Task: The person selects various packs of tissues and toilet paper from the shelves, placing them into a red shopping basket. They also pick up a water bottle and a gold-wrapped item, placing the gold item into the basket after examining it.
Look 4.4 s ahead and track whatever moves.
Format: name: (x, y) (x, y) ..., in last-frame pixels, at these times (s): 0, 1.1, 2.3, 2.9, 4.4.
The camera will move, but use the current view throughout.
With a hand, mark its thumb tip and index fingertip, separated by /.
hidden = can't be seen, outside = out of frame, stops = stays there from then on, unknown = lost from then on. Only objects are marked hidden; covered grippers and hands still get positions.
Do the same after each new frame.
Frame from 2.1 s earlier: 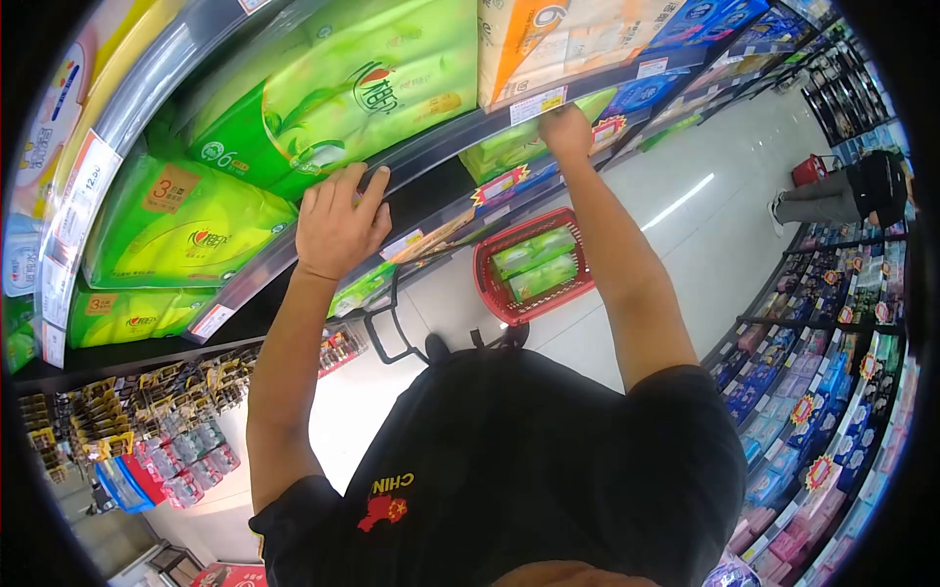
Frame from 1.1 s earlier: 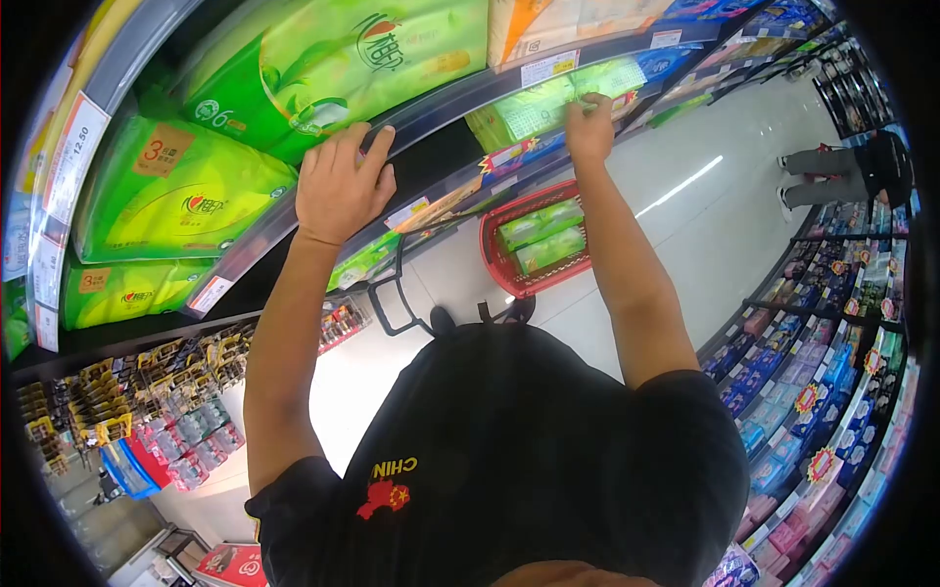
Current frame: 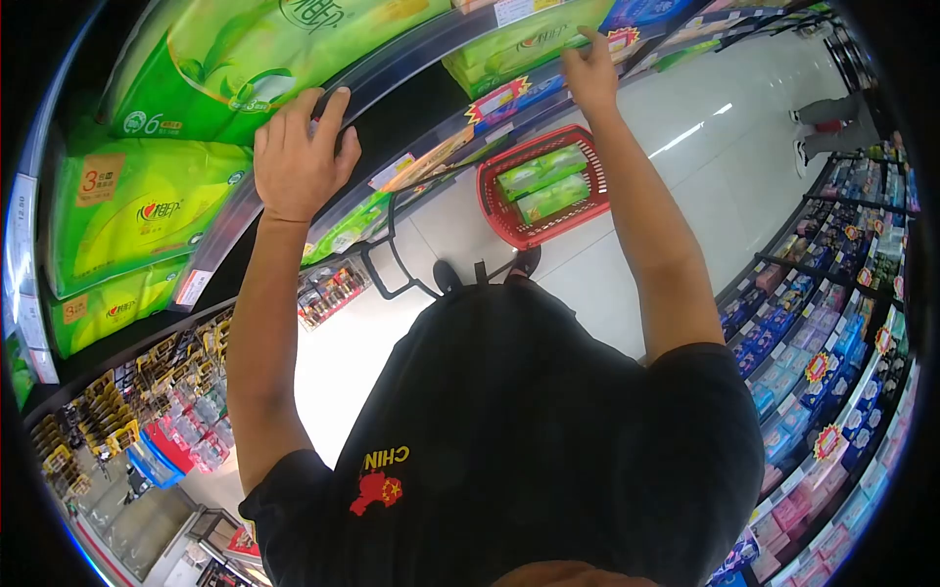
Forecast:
green tissue multipack: (529, 47) (523, 47) (600, 215) (593, 249) (582, 193)
left hand: (344, 129)/(345, 88) (343, 128)/(345, 89) (355, 125)/(359, 84) (363, 120)/(364, 81) (365, 108)/(364, 74)
right hand: (566, 53)/(582, 33) (551, 5)/(543, 7) (615, 214)/(610, 224) (604, 251)/(597, 256) (571, 182)/(561, 182)

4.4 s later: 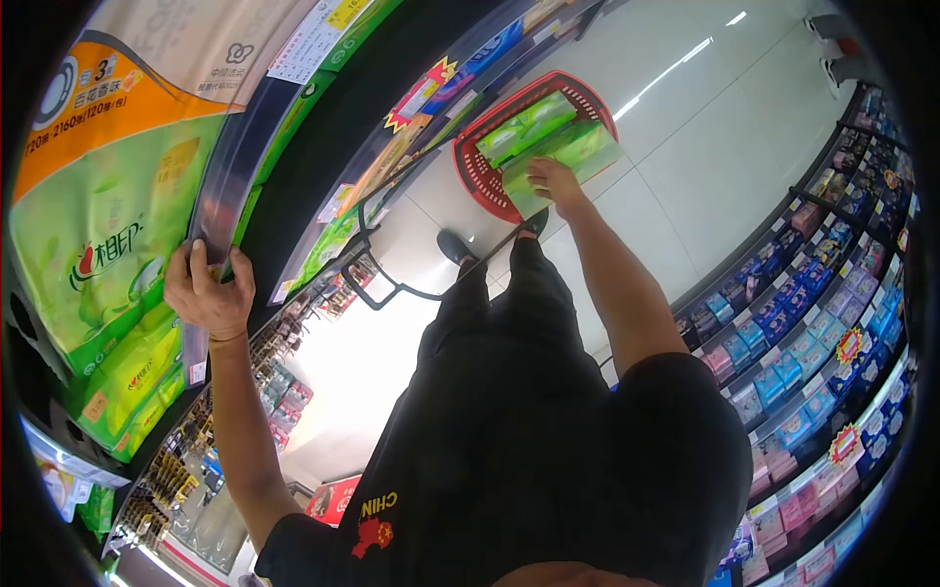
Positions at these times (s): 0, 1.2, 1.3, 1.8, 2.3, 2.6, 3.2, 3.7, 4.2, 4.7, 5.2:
green tissue multipack: (562, 164) (549, 181) stops
red wheeled shopping basket: (532, 147) (532, 147) (532, 147) (529, 146) (541, 140) (566, 133) (603, 124) (621, 105) (646, 83) (688, 72) (741, 69)
left hand: (227, 243)/(195, 238) (341, 301)/(318, 281) (350, 293)/(325, 279) (367, 282)/(364, 279) (385, 262)/(379, 259) (426, 252)/(414, 247) (487, 229)/(470, 223) (544, 171)/(522, 162) (585, 118)/(557, 115) (650, 112)/(627, 120) (711, 108)/(684, 123)
right hand: (540, 163)/(531, 161) (522, 287)/(524, 283) (516, 297)/(518, 291) (507, 308)/(512, 302) (526, 295)/(530, 289) (553, 289)/(553, 284) (606, 295)/(600, 291) (556, 240)/(559, 225) (590, 172)/(609, 161) (651, 148)/(652, 135) (720, 145)/(715, 133)

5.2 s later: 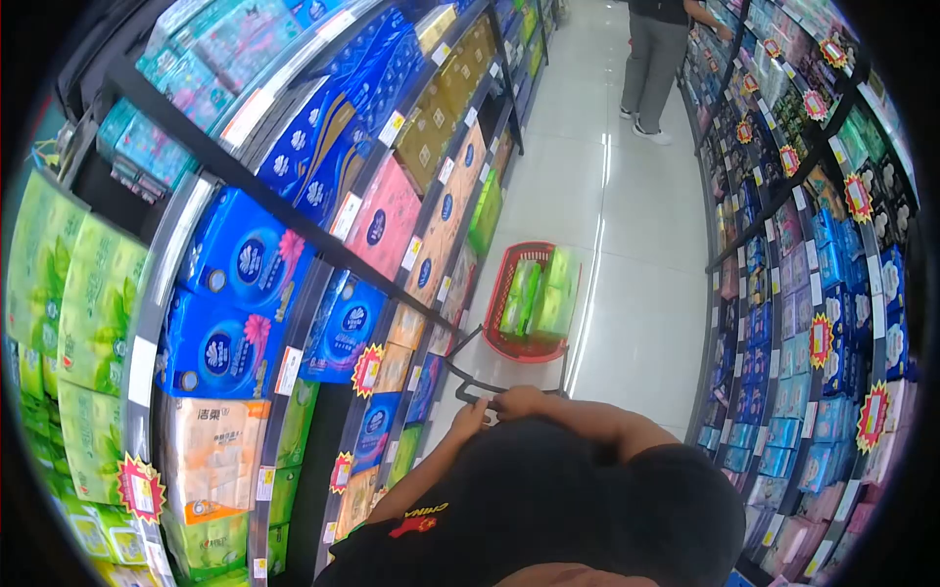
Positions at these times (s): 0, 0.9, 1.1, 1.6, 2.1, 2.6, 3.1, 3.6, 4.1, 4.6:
red wheeled shopping basket: (530, 302) (511, 248) (510, 239) (523, 211) (531, 194) (536, 180) (526, 184) (491, 199) stops
left hand: (483, 396)/(487, 411) (290, 225)/(282, 215) (230, 197)/(220, 187) (202, 121)/(160, 128) (212, 121)/(165, 133) (212, 120)/(166, 130) (213, 125)/(165, 132) (208, 134)/(168, 133) (206, 137)/(165, 142) (205, 138)/(165, 142)
right hand: (501, 417)/(502, 406) (489, 352)/(499, 344) (485, 346)/(497, 338) (495, 306)/(503, 302) (517, 288)/(521, 284) (536, 284)/(540, 280) (542, 268)/(550, 263) (484, 242)/(495, 240) (377, 180)/(375, 187) (394, 182)/(393, 186)

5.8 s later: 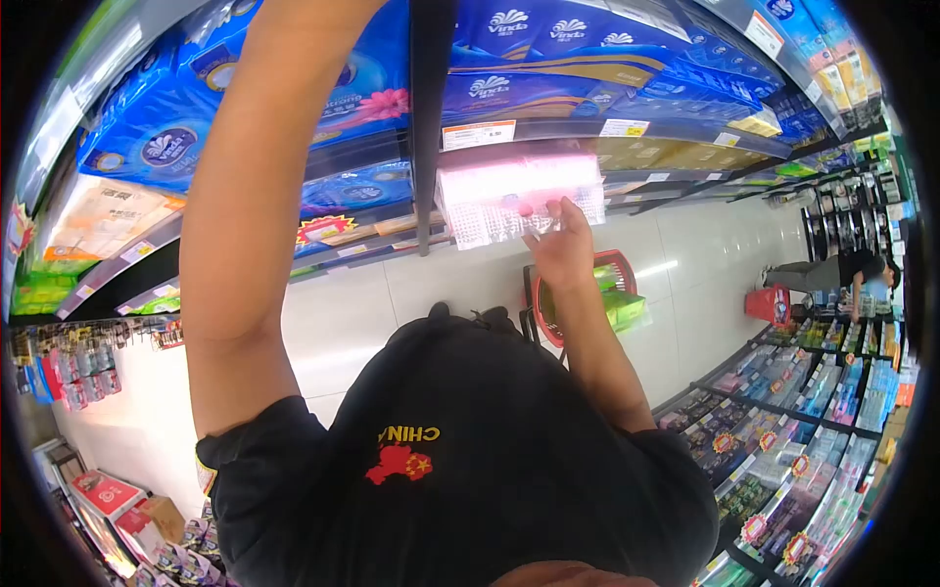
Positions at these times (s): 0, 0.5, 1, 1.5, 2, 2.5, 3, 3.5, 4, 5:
red wheeled shopping basket: (587, 298) (587, 298) (587, 298) (587, 298) (587, 298) (587, 298) (654, 284) (624, 291) (629, 293) (647, 286)
pink tissue multipack: (520, 191) (562, 259) (591, 313) (610, 352) (600, 308) (611, 295) (660, 277) stops

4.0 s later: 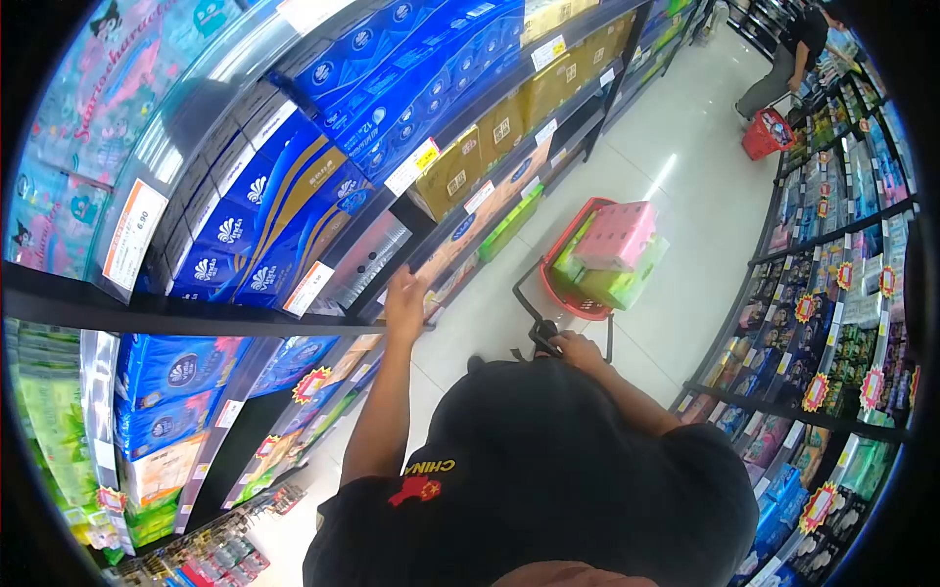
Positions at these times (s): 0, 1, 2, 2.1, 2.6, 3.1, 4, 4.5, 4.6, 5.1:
red wheeled shopping basket: (592, 261) (618, 232) (610, 226) stops
gold-wrapped tissue pack: (449, 176) (449, 174) (463, 174) (463, 175) (472, 185) (477, 184) (629, 195) (621, 237) (617, 241) (611, 233)
left hand: (422, 283)/(408, 270) (415, 174)/(399, 170) (447, 188)/(445, 186) (454, 192)/(452, 191) (491, 209)/(489, 206) (493, 206)/(490, 199) (566, 201)/(565, 202) (593, 226)/(589, 223) (596, 226)/(592, 224) (605, 218)/(599, 214)
right hand: (554, 359)/(552, 341) (602, 325)/(600, 313) (527, 171)/(515, 171) (513, 163)/(502, 168) (518, 168)/(517, 175) (526, 163)/(529, 171) (653, 190)/(649, 198) (638, 209)/(638, 214) (636, 216)/(636, 221) (644, 228)/(641, 233)

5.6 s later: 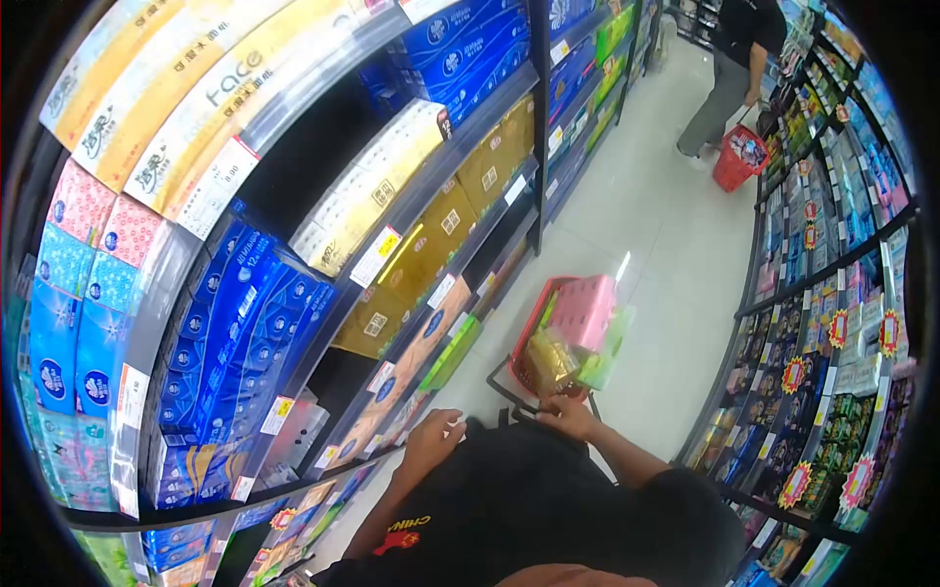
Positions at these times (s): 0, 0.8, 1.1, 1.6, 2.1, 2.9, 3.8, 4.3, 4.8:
red wheeled shopping basket: (555, 340) (556, 339) (559, 338) (565, 333) (568, 326) (590, 279) (615, 227) (612, 194) (612, 189)
left hand: (463, 428)/(458, 416) (473, 427)/(469, 416) (490, 423)/(485, 413) (552, 398)/(553, 370) (546, 381)/(550, 369) (558, 319)/(555, 297) (608, 252)/(596, 248) (590, 201)/(586, 212) (607, 160)/(596, 164)
right hand: (542, 420)/(544, 409) (557, 410)/(553, 404) (565, 409)/(559, 405) (565, 405)/(558, 395) (571, 384)/(567, 380) (597, 324)/(592, 316) (633, 234)/(625, 232) (625, 187)/(623, 184) (616, 166)/(610, 169)

